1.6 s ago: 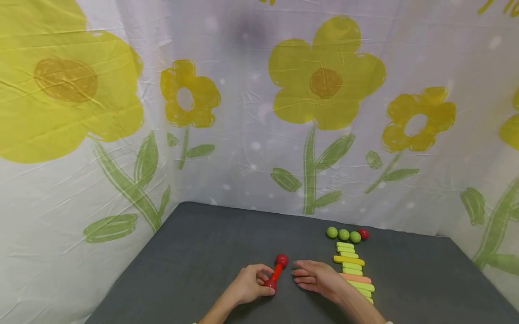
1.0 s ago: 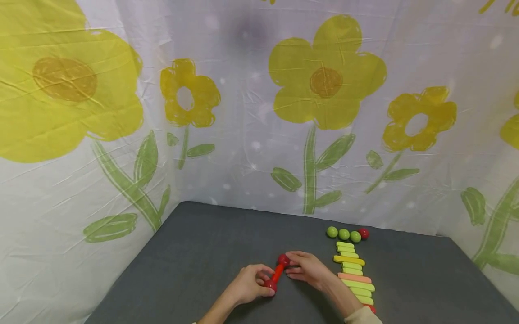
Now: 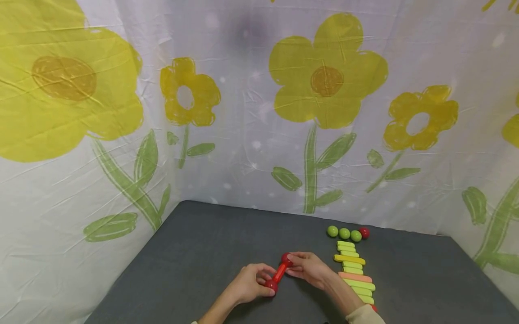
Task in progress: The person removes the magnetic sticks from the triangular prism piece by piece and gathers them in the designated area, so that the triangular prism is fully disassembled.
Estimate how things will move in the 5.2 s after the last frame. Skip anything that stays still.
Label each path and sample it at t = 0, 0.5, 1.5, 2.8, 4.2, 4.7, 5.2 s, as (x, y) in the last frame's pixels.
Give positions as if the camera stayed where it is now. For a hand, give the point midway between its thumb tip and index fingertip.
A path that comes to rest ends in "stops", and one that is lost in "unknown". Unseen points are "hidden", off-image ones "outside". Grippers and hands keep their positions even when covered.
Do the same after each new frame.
red magnetic ball: (286, 258) (288, 259) (294, 255) (343, 237) (378, 240) stops
right hand: (280, 253) (282, 253) (286, 249) (336, 233) (373, 236) (370, 236) (375, 235)

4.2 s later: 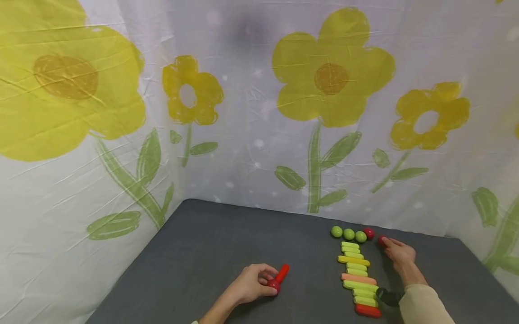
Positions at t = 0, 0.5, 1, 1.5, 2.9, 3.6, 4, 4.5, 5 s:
short red magnetic stick: (281, 274) (282, 273) (282, 273) (282, 273) (283, 275) (284, 275) (284, 275) (288, 274) (293, 275)
right hand: (378, 237) (375, 237) (380, 236) (393, 242) (314, 248) (284, 266) (280, 267) (282, 265) (289, 263)

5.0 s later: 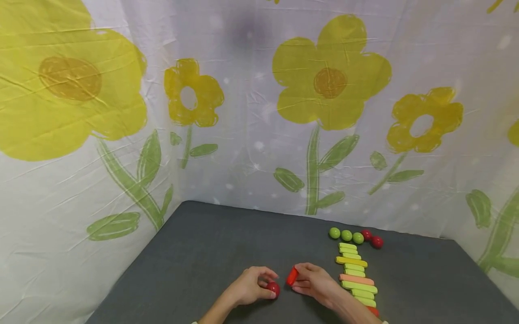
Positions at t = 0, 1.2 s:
short red magnetic stick: (292, 276) (336, 276)
right hand: (288, 264) (334, 265)

